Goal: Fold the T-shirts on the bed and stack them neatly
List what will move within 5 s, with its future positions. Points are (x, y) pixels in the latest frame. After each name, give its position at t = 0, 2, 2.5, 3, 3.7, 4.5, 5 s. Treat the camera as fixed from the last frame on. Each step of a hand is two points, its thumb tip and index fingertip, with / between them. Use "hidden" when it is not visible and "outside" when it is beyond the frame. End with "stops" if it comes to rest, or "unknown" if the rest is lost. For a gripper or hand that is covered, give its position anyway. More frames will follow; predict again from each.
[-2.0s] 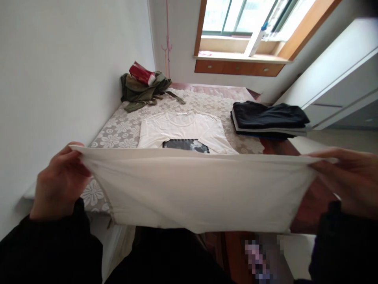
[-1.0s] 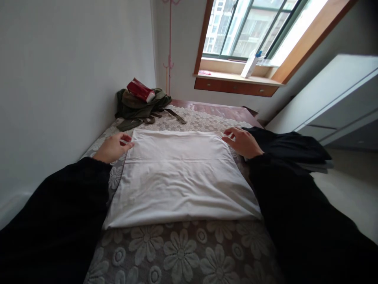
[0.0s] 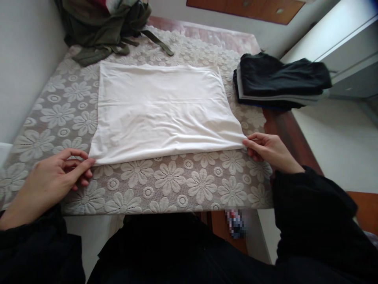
white T-shirt: (165, 112) (166, 123) (163, 131) (171, 99) (168, 99) (164, 99) (164, 99)
left hand: (98, 164)/(89, 161) (89, 179)/(88, 168) (37, 178)/(39, 177) (97, 67)/(96, 69) (100, 74)/(94, 65) (166, 103)/(166, 90) (166, 104)/(167, 90)
right hand: (237, 143)/(244, 146) (245, 166)/(246, 157) (282, 157)/(273, 158) (229, 76)/(229, 76) (223, 80)/(223, 75) unknown

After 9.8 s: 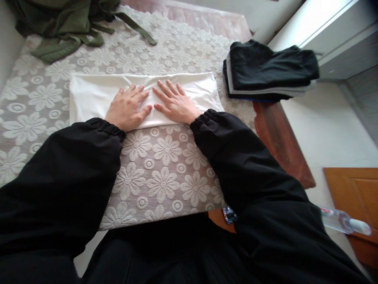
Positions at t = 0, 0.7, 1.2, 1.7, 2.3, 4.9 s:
white T-shirt: (148, 99) (148, 99) (148, 99) (148, 99) (155, 100) (180, 96)
left hand: (152, 106)/(150, 92) (155, 103)/(150, 89) (132, 93)/(124, 79) (97, 95)/(77, 83) (84, 110)/(75, 120) (174, 72)/(174, 40)
right hand: (150, 107)/(151, 89) (156, 104)/(153, 88) (176, 94)/(178, 77) (176, 95)/(184, 78) (180, 96)/(182, 79) unknown

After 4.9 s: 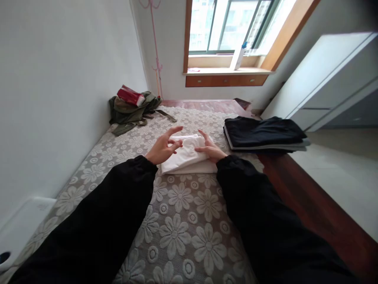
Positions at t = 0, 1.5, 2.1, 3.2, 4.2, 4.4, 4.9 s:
left hand: (184, 143)/(185, 128) (176, 164)/(179, 151) (181, 174)/(184, 156) (173, 170)/(180, 165) (170, 173)/(179, 167) (173, 171)/(180, 166) (169, 168)/(178, 165)

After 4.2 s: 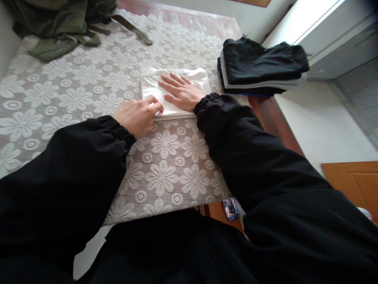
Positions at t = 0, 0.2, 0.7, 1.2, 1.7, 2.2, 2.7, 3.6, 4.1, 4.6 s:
left hand: (151, 119)/(162, 112) (153, 116)/(162, 111) (148, 112)/(160, 108) (148, 116)/(158, 111) (147, 120)/(155, 116) (147, 122)/(149, 123) (172, 101)/(167, 91) (170, 104)/(168, 88) (159, 90)/(142, 79) (156, 85)/(146, 68)
right hand: (163, 96)/(157, 84) (161, 95)/(157, 83) (162, 95)/(158, 84) (162, 98)/(157, 83) (162, 97)/(156, 83) (161, 97)/(156, 84) (165, 94)/(156, 83) (173, 91)/(171, 79) (198, 96)/(204, 88) (196, 98)/(200, 86)

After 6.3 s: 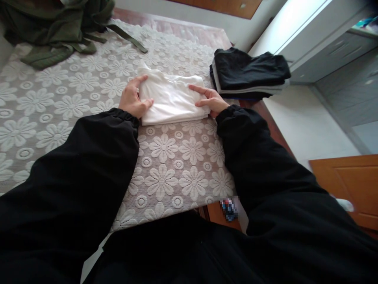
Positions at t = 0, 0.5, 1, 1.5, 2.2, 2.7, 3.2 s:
white T-shirt: (174, 98) (175, 100) (176, 100) (177, 97) (258, 37) (258, 46) (258, 53)
left hand: (153, 101)/(145, 77) (150, 99)/(145, 82) (147, 97)/(147, 87) (148, 97)/(146, 82) (150, 98)/(154, 93) (149, 98)/(153, 94) (150, 98)/(153, 96)
right hand: (194, 107)/(187, 88) (194, 103)/(191, 83) (193, 103)/(191, 81) (198, 98)/(193, 72) (287, 25)/outside unknown

